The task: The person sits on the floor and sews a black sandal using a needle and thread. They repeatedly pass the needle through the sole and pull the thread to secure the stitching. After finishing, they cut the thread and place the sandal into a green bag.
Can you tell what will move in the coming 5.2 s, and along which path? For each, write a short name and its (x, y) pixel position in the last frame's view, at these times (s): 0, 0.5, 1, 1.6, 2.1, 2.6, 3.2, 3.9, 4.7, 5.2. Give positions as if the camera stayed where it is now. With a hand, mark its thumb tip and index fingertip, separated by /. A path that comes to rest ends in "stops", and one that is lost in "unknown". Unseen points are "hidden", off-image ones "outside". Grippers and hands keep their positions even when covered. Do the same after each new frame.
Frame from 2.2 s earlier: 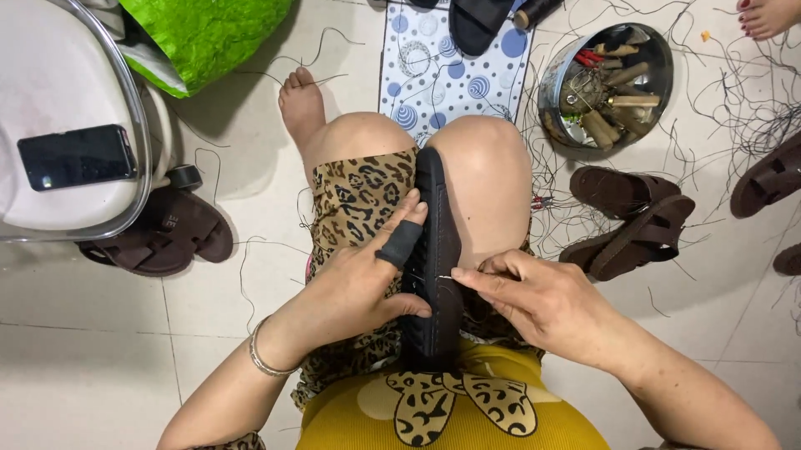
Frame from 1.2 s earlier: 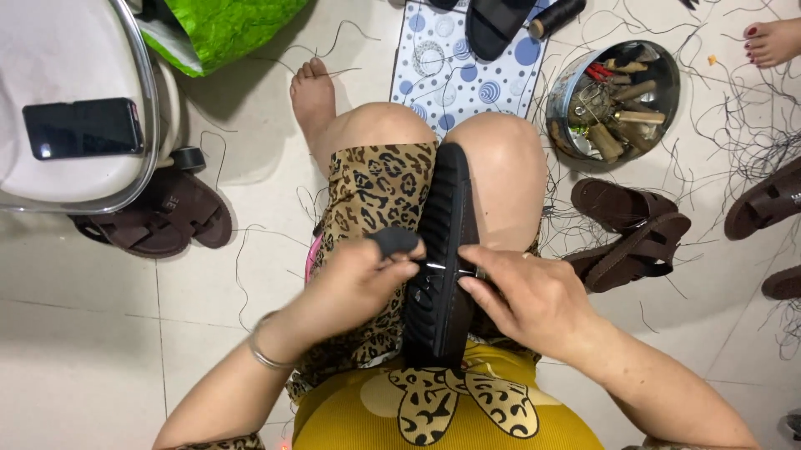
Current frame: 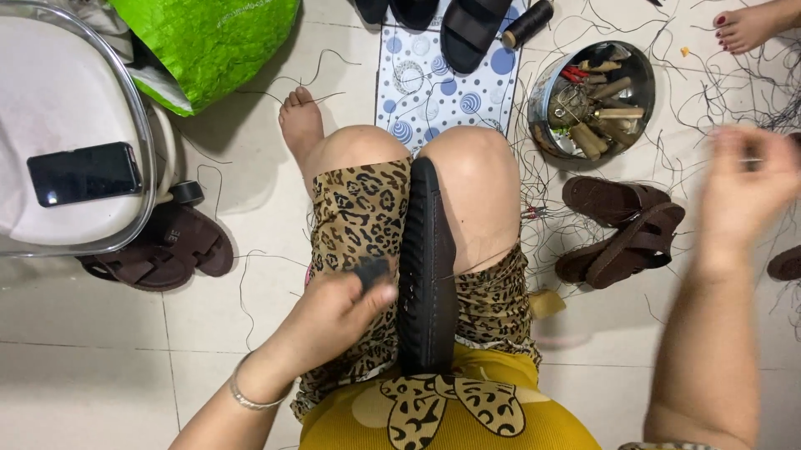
black sandal: (428, 266) (428, 266) (428, 266) (422, 258) (424, 260) (424, 250) stops
sewing awl: (751, 160) (515, 320) (583, 222) (479, 269) (456, 268) (585, 282) (508, 272) (518, 262) (528, 251) (476, 263)
dark sewing thread: (482, 256) (471, 281) (491, 245) (489, 235) (405, 272) (488, 246) (465, 284) (487, 266) (460, 256) (493, 232)
left hand: (385, 296)/(378, 304) (383, 161)/(397, 136) (243, 143)/(225, 136) (417, 301)/(413, 201) (384, 291)/(388, 279) (381, 257)/(380, 259) (461, 329)/(440, 336) (399, 297)/(383, 317) (305, 78)/(331, 108) (415, 290)/(410, 183)
right hand: (715, 142)/(714, 140) (479, 315)/(474, 309) (557, 234)/(560, 188) (489, 289)/(453, 260) (458, 280)/(454, 249) (564, 289)/(540, 245) (478, 289)/(476, 289) (799, 140)/(785, 139) (507, 244)/(499, 261) (490, 285)/(453, 259)

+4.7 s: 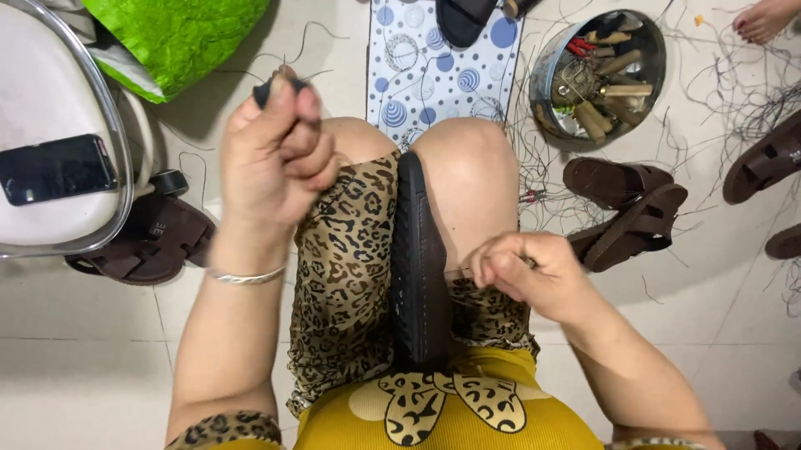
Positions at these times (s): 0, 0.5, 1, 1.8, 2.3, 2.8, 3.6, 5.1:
sewing awl: (528, 261) (472, 272) (479, 274) (470, 276) (520, 269) (510, 284) (497, 305) (479, 269)
dark sewing thread: (456, 270) (491, 238) (491, 238) (482, 249) (463, 259) (460, 289) (455, 289) (492, 235)
left hand: (276, 82)/(308, 115) (408, 302)/(401, 191) (412, 305)/(406, 196) (393, 280)/(404, 276) (459, 312)/(441, 323) (454, 335)/(442, 345) (417, 243)/(429, 238) (414, 292)/(411, 193)
right hand: (505, 254)/(497, 270) (487, 295)/(449, 269) (492, 296)/(449, 264) (520, 289)/(491, 246) (491, 271)/(485, 283) (477, 299)/(452, 296) (476, 302)/(471, 266) (490, 291)/(447, 257)

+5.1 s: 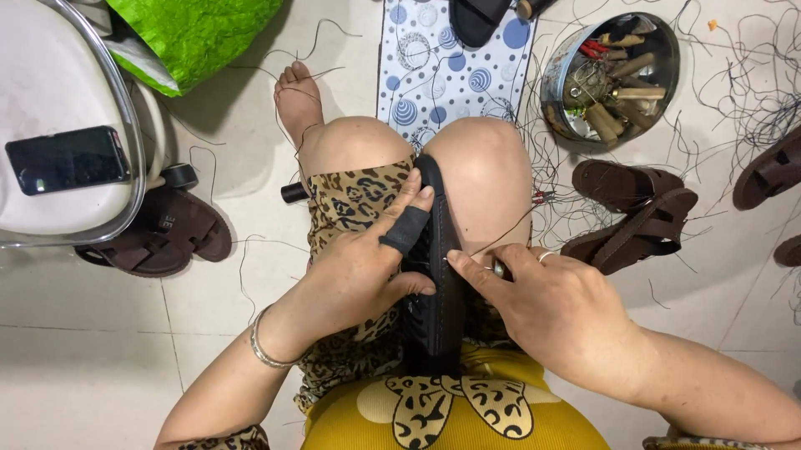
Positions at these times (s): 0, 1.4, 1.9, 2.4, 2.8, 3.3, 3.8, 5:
black sandal: (433, 265) (458, 280) (458, 280) (458, 280) (458, 280) (458, 280) (458, 280) (431, 270)
sewing awl: (491, 266) (573, 269) (548, 275) (533, 280) (543, 271) outside (528, 317) (490, 262)
dark sewing thread: (506, 233) (485, 254) (478, 269) (483, 260) (483, 273) (477, 241) (481, 285) (505, 234)
left hand: (424, 288)/(425, 188) (461, 321)/(445, 330) (417, 360)/(428, 303) (399, 293)/(393, 274) (468, 345)/(446, 349) (385, 293)/(378, 308) (374, 150)/(378, 148) (415, 294)/(422, 186)
right hand: (501, 289)/(458, 253) (557, 268)/(552, 265) (520, 289)/(506, 257) (481, 311)/(487, 249) (504, 280)/(493, 286) (784, 123)/(795, 117) (489, 304)/(485, 301) (499, 280)/(458, 255)

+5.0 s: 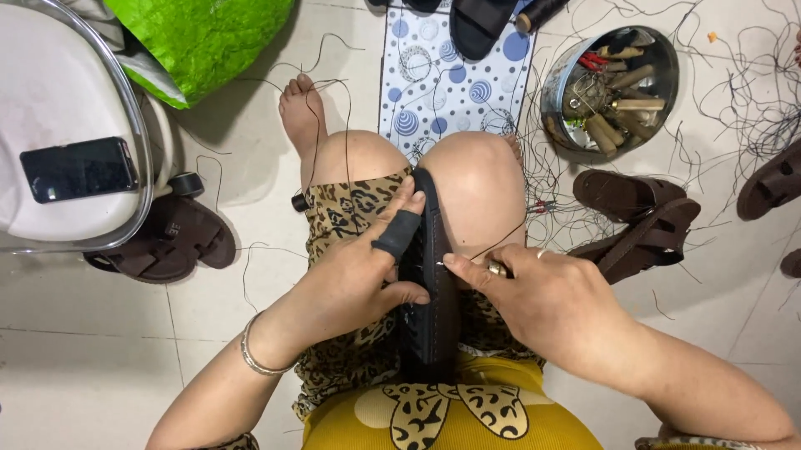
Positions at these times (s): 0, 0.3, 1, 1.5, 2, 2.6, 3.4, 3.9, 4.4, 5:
sewing awl: (488, 267) (432, 264) (598, 257) (551, 302) (463, 284) outside (561, 273) (703, 191) (524, 319) hidden
dark sewing thread: (503, 239) (503, 239) (496, 250) (490, 252) (485, 249) (492, 277) (482, 270) (496, 245) (493, 315) (494, 275)
left hand: (414, 298)/(420, 192) (425, 298)/(421, 191) (398, 263)/(397, 254) (324, 223)/(296, 183) (405, 281)/(413, 258) (383, 300)/(367, 316) (326, 244)/(324, 212) (392, 295)/(359, 326) (391, 189)/(398, 193) (261, 55)/(273, 91)
right hand: (498, 285)/(456, 260) (452, 264)/(457, 252) (592, 282)/(564, 235) (516, 330)/(512, 315) (492, 262)/(477, 250) (736, 226)/(745, 203) (542, 255)/(551, 237) (660, 177)/(661, 175) (489, 308)/(486, 296) (545, 225)/(538, 231)

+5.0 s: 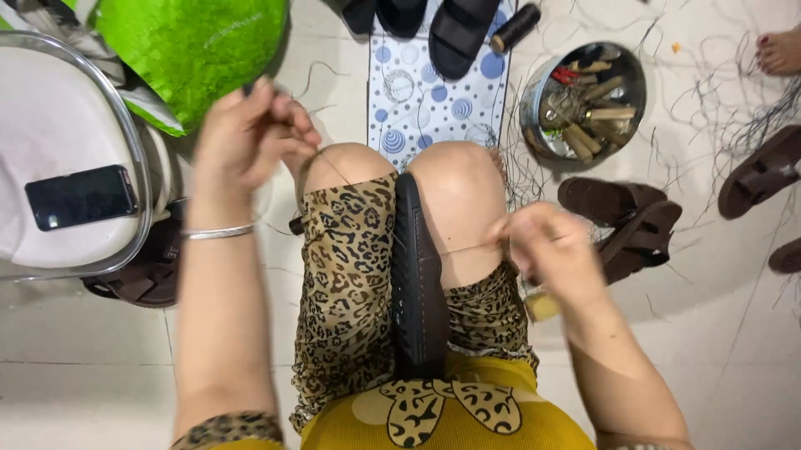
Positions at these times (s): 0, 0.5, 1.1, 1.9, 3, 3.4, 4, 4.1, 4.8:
black sandal: (418, 276) (413, 274) (315, 241) (308, 262) (305, 246) (343, 215) (421, 280) (408, 299) (419, 286)
sewing awl: hidden hidden (438, 354) (420, 240) (486, 276) (597, 268) (620, 237) (585, 243) (489, 276)
dark sewing thread: (466, 249) (456, 264) (456, 264) (466, 259) (420, 289) (452, 280) stops
left hand: (261, 77)/(272, 108) (422, 366)/(386, 304) (296, 267)/(322, 249) (288, 270)/(333, 261) (269, 263)/(321, 241) (383, 300)/(349, 259) (418, 328)/(401, 278) (388, 317)/(377, 293) (422, 315)/(435, 196)
right hand: (522, 221)/(517, 228) (444, 284)/(429, 259) (414, 354)/(393, 331) (400, 230)/(396, 181) (477, 245)/(460, 236) (613, 225)/(594, 223) (610, 238)/(624, 192) (579, 253)/(576, 214) (498, 300)/(456, 273)

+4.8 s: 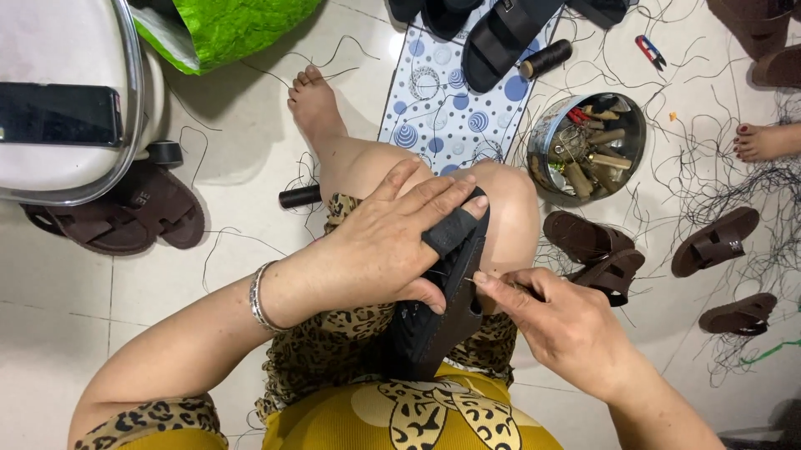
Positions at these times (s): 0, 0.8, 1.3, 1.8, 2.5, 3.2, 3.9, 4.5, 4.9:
black sandal: (447, 288) (436, 280) (433, 292) (443, 288) (441, 278) (456, 270) stops
sewing awl: (511, 286) (490, 276) (585, 283) (497, 287) (482, 275) (538, 292) (481, 291) (476, 285) hidden
dark sewing thread: (494, 275) (412, 265) (479, 296) (474, 284) (423, 258) (501, 279) (528, 254) (508, 248) (510, 258)
left hand: (436, 317)/(477, 199) (410, 278)/(415, 269) (410, 285)/(429, 264) (430, 289)/(448, 262) (421, 266)/(420, 205) (465, 303)/(456, 304) (441, 279)/(446, 259) (423, 285)/(424, 256) (416, 289)/(417, 264)
right hand: (513, 310)/(481, 279) (485, 283)/(502, 245) (589, 309)/(584, 247) (502, 305)/(479, 278) (479, 285)/(491, 247) (532, 285)/(526, 297) (504, 286)/(500, 252) (482, 262)/(484, 252) (483, 261)/(488, 273)

